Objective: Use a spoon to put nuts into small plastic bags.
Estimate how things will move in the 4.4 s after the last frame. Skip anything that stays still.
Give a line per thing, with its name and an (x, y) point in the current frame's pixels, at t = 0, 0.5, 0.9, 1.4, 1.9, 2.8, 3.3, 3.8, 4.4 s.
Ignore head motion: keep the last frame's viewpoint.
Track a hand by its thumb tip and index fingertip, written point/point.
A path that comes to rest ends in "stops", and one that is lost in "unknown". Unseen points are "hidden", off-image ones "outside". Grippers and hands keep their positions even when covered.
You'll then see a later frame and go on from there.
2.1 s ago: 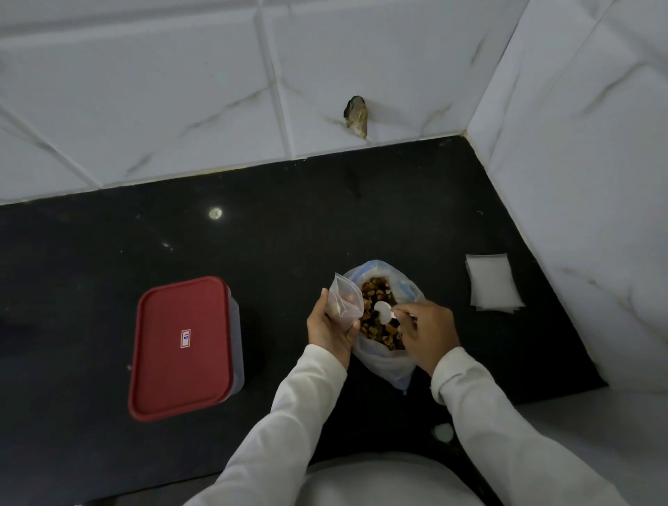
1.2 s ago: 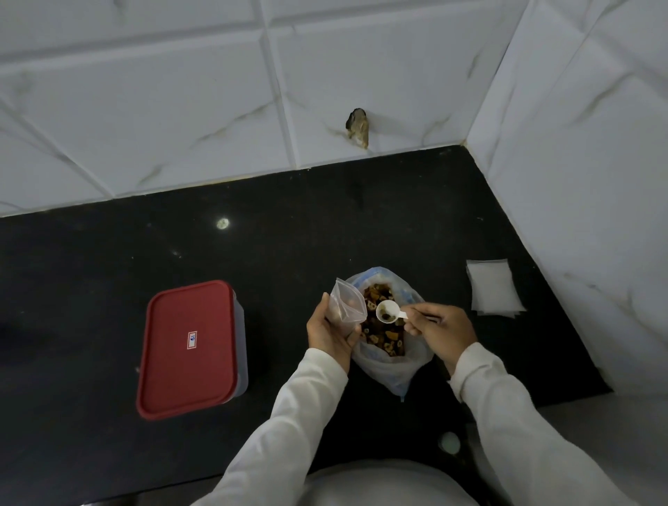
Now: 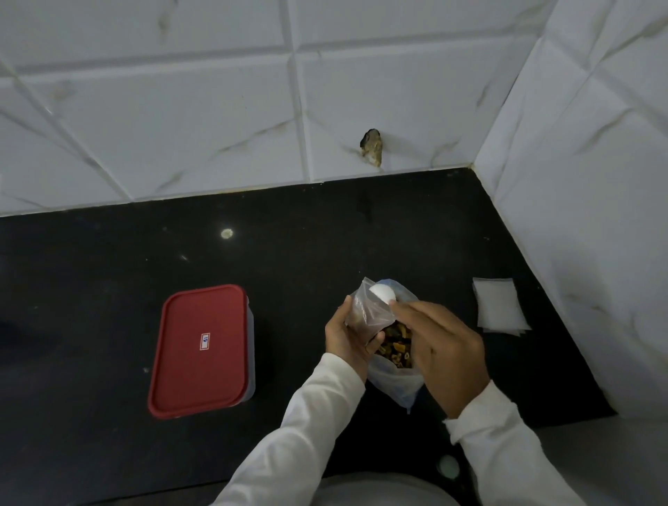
white plastic measuring spoon: (384, 295) (392, 312) (387, 327) (386, 325) (411, 297) (381, 299) (397, 287) (402, 331) (419, 352)
small clear zip bag: (367, 310) (351, 309) (352, 313) (353, 311) (363, 307) (366, 314) (367, 309) (339, 307) (347, 304)
left hand: (357, 297)/(375, 300) (336, 300)/(351, 301) (339, 304)/(352, 305) (339, 303)/(351, 304) (349, 296)/(368, 298) (354, 302)/(369, 302) (353, 299)/(371, 299) (330, 301)/(348, 299) (337, 299)/(343, 298)
right hand: (419, 303)/(410, 303) (408, 323)/(397, 312) (400, 328)/(392, 325) (402, 326)/(393, 322) (433, 306)/(425, 297) (415, 323)/(391, 306) (425, 304)/(416, 302) (413, 336)/(408, 329) (354, 320)/(361, 302)

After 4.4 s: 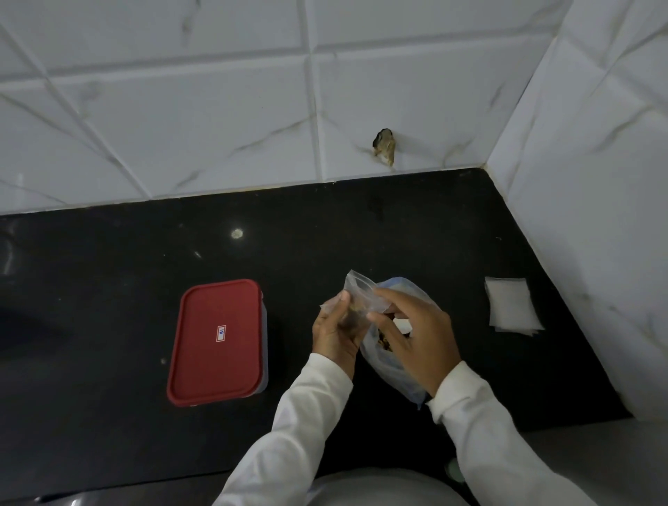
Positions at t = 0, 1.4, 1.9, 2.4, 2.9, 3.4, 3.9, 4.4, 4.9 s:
small clear zip bag: (360, 299) (366, 307) (369, 308) (375, 311) (368, 316) (364, 316) (359, 314) (329, 282) (318, 277)
left hand: (350, 294)/(355, 295) (361, 283)/(362, 283) (363, 287)/(366, 290) (354, 284)/(368, 295) (360, 288)/(362, 293) (361, 291)/(364, 292) (337, 286)/(347, 301) (317, 286)/(317, 284) (299, 277)/(303, 274)
right hand: (367, 314)/(374, 298) (375, 279)/(367, 283) (380, 283)/(372, 285) (394, 281)/(391, 289) (387, 277)/(379, 285) (375, 278)/(371, 284) (375, 280)/(368, 288) (336, 268)/(335, 274) (329, 269)/(328, 273)

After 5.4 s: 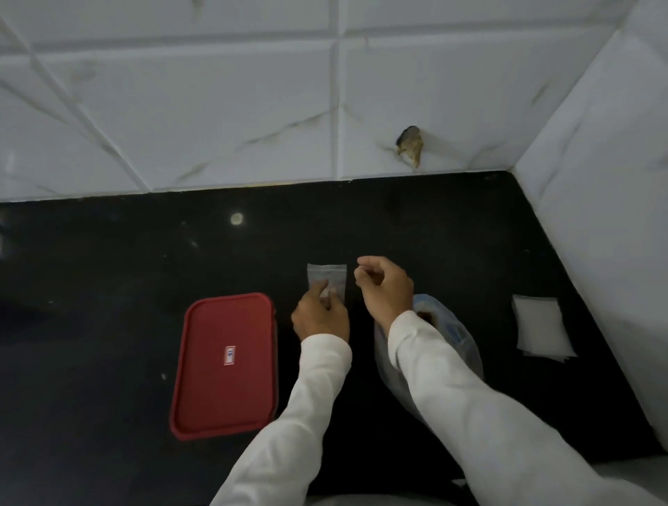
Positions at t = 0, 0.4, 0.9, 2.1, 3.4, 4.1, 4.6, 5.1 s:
small clear zip bag: hidden hidden (546, 320) (451, 317) (365, 353) (378, 344) (378, 359) (382, 361)
left hand: (331, 290)/(327, 280) (514, 313)/(522, 302) (558, 342)/(536, 318) (417, 310)/(421, 307) (353, 340)/(357, 337) (363, 340)/(361, 334) (359, 317)/(394, 334) (372, 330)/(392, 339)
right hand: (361, 271)/(359, 259) (526, 327)/(527, 317) (549, 337)/(559, 325) (476, 313)/(483, 299) (371, 351)/(373, 353) (388, 346)/(389, 322) (382, 344)/(374, 329) (386, 361)/(378, 326)

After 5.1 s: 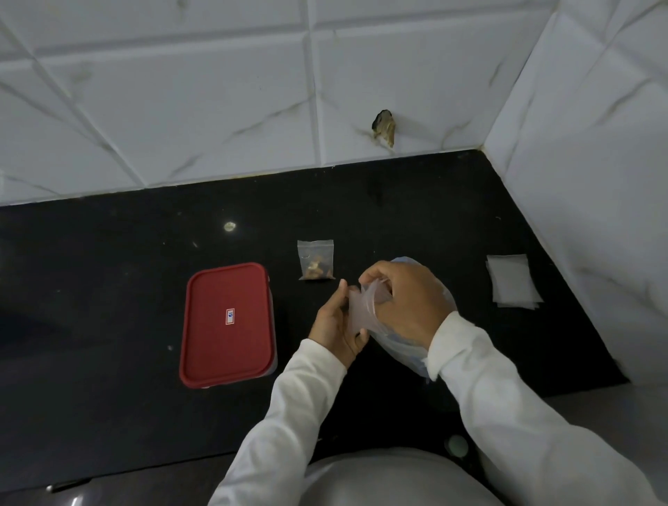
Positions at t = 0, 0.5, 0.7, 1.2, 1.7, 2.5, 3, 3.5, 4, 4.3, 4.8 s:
white plastic measuring spoon: (428, 307) (428, 307) (428, 307) (414, 304) (429, 309) (414, 319) (411, 314) (421, 301) (413, 291) (403, 299) (389, 295)
small clear zip bag: (366, 308) (361, 314) (360, 312) (355, 315) (366, 319) (369, 319) (372, 319) (374, 316) (377, 314) stops
left hand: (356, 280)/(375, 291) (359, 288)/(382, 292) (358, 289)/(374, 295) (349, 299)/(365, 305) (362, 299)/(373, 307) (366, 297)/(380, 305) (367, 300)/(382, 306) (364, 299)/(367, 311) (362, 297)/(366, 308) (360, 293)/(366, 308) (363, 289)/(379, 303)
right hand: (369, 305)/(361, 277) (354, 306)/(352, 294) (410, 263)/(405, 260) (418, 316)/(417, 303) (438, 315)/(435, 311) (423, 327)/(420, 328) (425, 319)/(419, 315) (439, 311)/(430, 305) (434, 299)/(428, 289) (422, 304)/(416, 296) (406, 331)/(406, 306)

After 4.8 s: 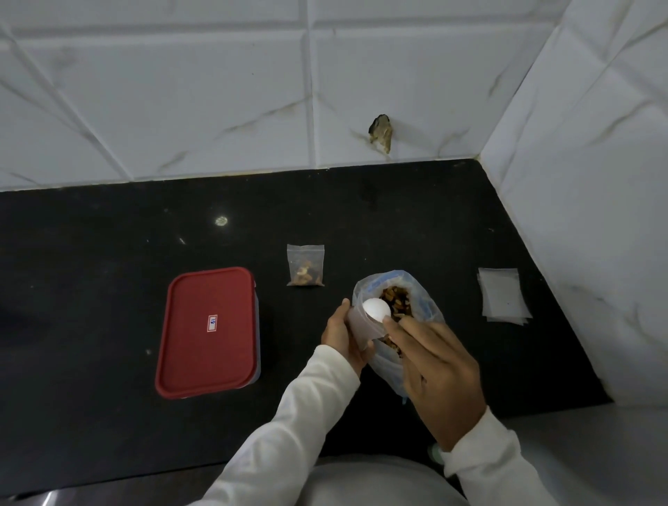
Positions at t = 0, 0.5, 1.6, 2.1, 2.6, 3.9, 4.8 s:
white plastic measuring spoon: (378, 311) (416, 300) (394, 334) (391, 330) (409, 318) (378, 319) (425, 286)
left hand: (352, 299)/(368, 313) (349, 304)/(360, 313) (350, 308)/(366, 315) (349, 307)/(364, 315) (350, 313)/(356, 319) (351, 303)/(356, 312) (342, 305)/(351, 312)
right hand: (394, 349)/(395, 322) (432, 317)/(428, 302) (403, 339)/(394, 334) (403, 340)/(398, 330) (424, 333)/(416, 322) (395, 343)/(390, 319) (439, 300)/(436, 285)

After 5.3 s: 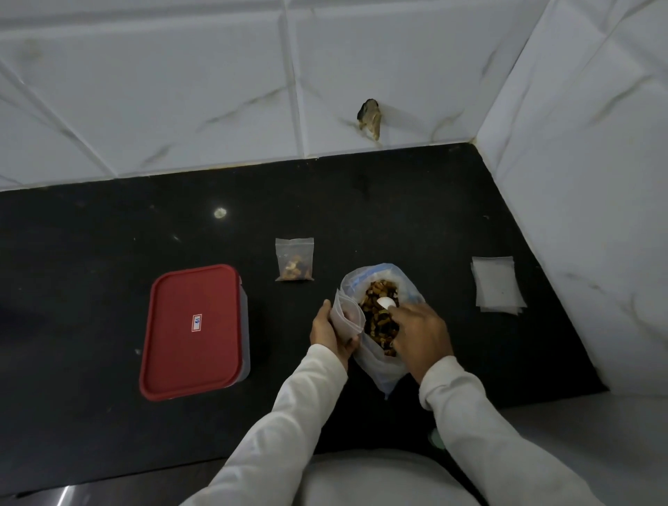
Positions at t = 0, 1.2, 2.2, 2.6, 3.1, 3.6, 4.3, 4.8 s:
white plastic measuring spoon: (387, 304) (390, 317) (358, 310) (356, 311) (402, 316) (391, 332) (391, 332) hidden
small clear zip bag: (347, 315) (346, 316) (351, 318) (353, 316) (336, 308) (337, 301) (344, 306) (341, 315)
left hand: (334, 301)/(342, 308) (331, 299)/(342, 306) (334, 295)/(344, 305) (333, 296)/(343, 304) (320, 291)/(336, 298) (320, 287)/(333, 289) (329, 278)/(334, 275) (333, 292)/(334, 289)
right hand: (398, 343)/(390, 321) (406, 327)/(398, 318) (383, 323)/(369, 314) (386, 320)/(375, 317) (415, 319)/(411, 312) (364, 309)/(368, 288) (345, 284)/(351, 253) (349, 279)/(361, 259)

